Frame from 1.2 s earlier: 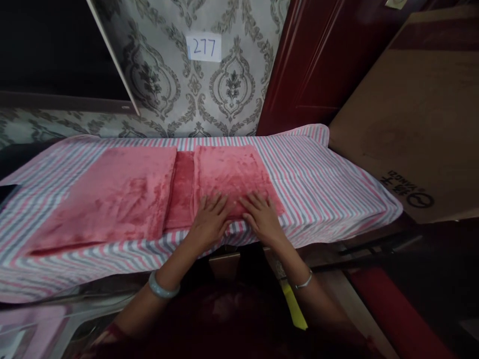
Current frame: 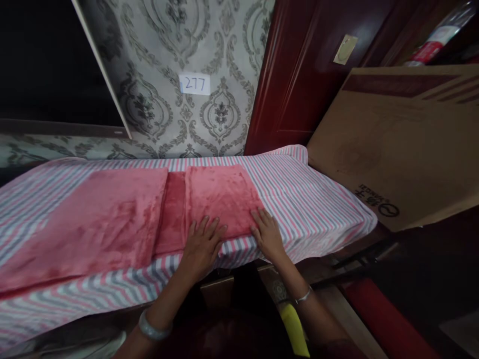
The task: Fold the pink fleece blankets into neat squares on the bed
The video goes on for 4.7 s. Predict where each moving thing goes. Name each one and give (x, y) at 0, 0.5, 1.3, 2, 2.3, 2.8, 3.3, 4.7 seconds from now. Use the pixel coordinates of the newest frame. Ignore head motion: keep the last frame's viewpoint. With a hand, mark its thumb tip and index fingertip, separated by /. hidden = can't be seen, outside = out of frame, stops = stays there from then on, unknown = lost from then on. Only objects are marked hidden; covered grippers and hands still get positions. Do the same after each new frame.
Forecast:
pink fleece blanket: (172, 211) (172, 211) (172, 211) (172, 211) (172, 211) (168, 218) (169, 219) (218, 203)
left hand: (218, 240)/(226, 227) (216, 251)/(220, 233) (168, 217)/(162, 200) (150, 239)/(153, 221) (43, 251)/(36, 246) (8, 270)/outside (39, 244)/(30, 247) (176, 219)/(169, 211)
right hand: (253, 225)/(252, 210) (252, 230)/(251, 214) (252, 231)/(250, 214) (266, 221)/(264, 210) (264, 223)/(263, 214) (265, 222)/(263, 213) (255, 206)/(253, 195) (244, 183)/(242, 184)

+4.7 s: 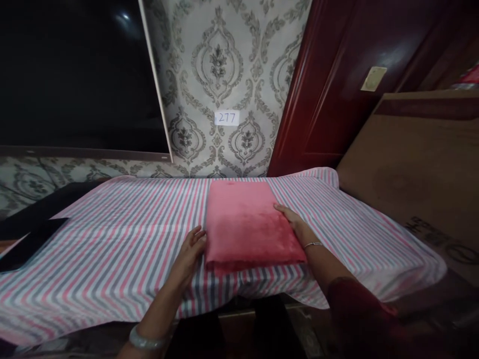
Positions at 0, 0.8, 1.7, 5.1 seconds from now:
pink fleece blanket: (245, 223) (247, 219) (247, 221) (235, 214)
left hand: (209, 235)/(201, 227) (210, 238)/(206, 229) (214, 243)/(210, 234) (189, 218)/(186, 218)
right hand: (272, 205)/(269, 206) (277, 200)/(275, 201) (291, 230)/(293, 220) (290, 227)/(285, 231)

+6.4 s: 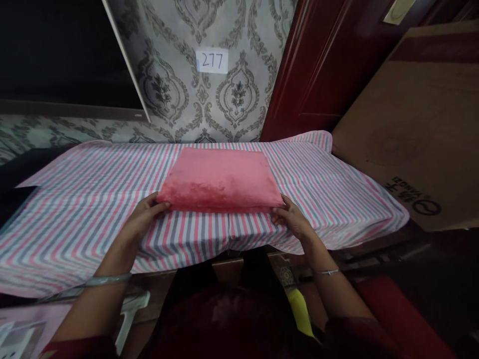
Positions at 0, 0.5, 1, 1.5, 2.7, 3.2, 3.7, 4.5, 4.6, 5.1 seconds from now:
pink fleece blanket: (222, 178) (222, 176) (221, 184) (220, 184) (215, 188) (220, 186) (219, 181) stops
left hand: (172, 205)/(167, 202) (172, 189)/(162, 193) (173, 204)/(168, 214) (172, 196)/(166, 208) (188, 150)/(186, 153) (188, 149)/(186, 148) (175, 171)/(174, 173) (176, 201)/(173, 201) (175, 203)/(171, 205) (174, 204)/(168, 203)
right hand: (271, 209)/(272, 195) (272, 195)/(274, 189) (284, 203)/(276, 211) (275, 198)/(274, 205) (255, 157)/(256, 158) (255, 156)/(258, 160) (269, 175)/(268, 176) (272, 199)/(274, 202) (274, 200)/(276, 199) (275, 202)/(274, 199)

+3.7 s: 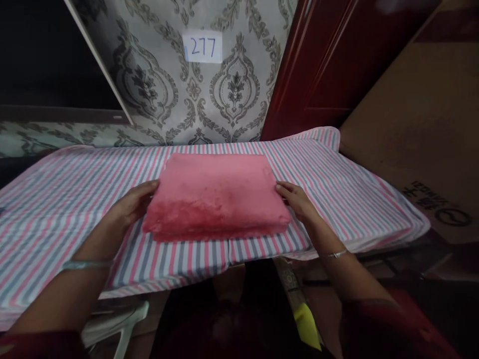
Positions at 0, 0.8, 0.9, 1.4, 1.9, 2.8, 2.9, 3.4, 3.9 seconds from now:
left hand: (163, 187)/(164, 188) (164, 227)/(162, 223) (163, 229)/(160, 228) (161, 233)/(156, 226) (162, 227)/(156, 224) (212, 207)/(203, 184) (213, 211)/(204, 188) stops
right hand: (275, 187)/(272, 185) (279, 216)/(281, 217) (282, 218)/(282, 213) (284, 222)/(281, 212) (279, 218)/(283, 223) (221, 207)/(222, 186) stops

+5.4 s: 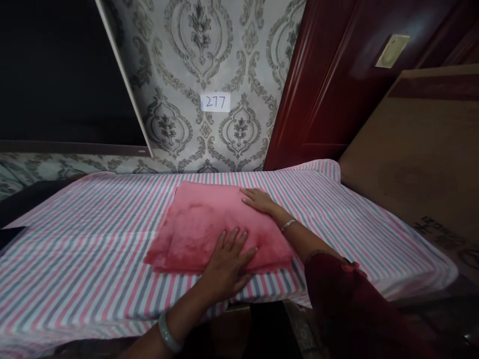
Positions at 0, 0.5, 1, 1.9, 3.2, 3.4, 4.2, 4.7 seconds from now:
pink fleece blanket: (217, 225) (217, 225) (217, 225) (217, 225) (217, 225) (217, 225) (217, 225) (226, 231)
left hand: (247, 275)/(258, 249) (247, 274)/(257, 249) (231, 271)/(236, 248) (227, 277)/(230, 249) (208, 265)/(203, 242) (206, 264)/(202, 242) (160, 257)/(160, 236) (154, 251)/(159, 244)
right hand: (242, 199)/(240, 190) (244, 200)/(242, 190) (216, 219)/(208, 206) (214, 200)/(214, 191) (184, 196)/(185, 191) (184, 196)/(185, 191) (268, 255)/(267, 236) (290, 260)/(291, 251)

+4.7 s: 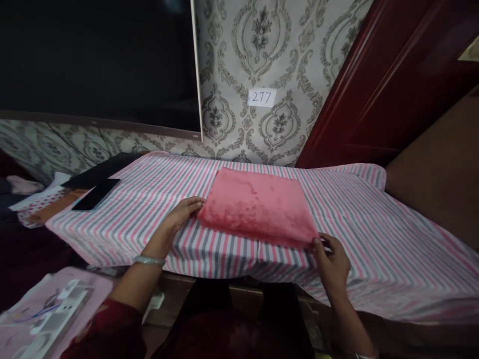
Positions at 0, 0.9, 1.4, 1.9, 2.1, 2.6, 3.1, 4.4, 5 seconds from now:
left hand: (205, 205)/(206, 204) (211, 207)/(207, 206) (211, 206)/(207, 202) (212, 215)/(212, 208) (212, 216)/(211, 210) (205, 208)/(205, 204) (209, 209)/(209, 207) (215, 213)/(208, 213) (216, 217)/(209, 218)
right hand: (315, 237)/(316, 234) (311, 237)/(311, 235) (317, 236)/(316, 235) (317, 237)/(315, 237) (316, 238)/(314, 236) (324, 240)/(322, 239) (316, 234)/(315, 234) (310, 236)/(311, 237) (312, 240)/(312, 244)

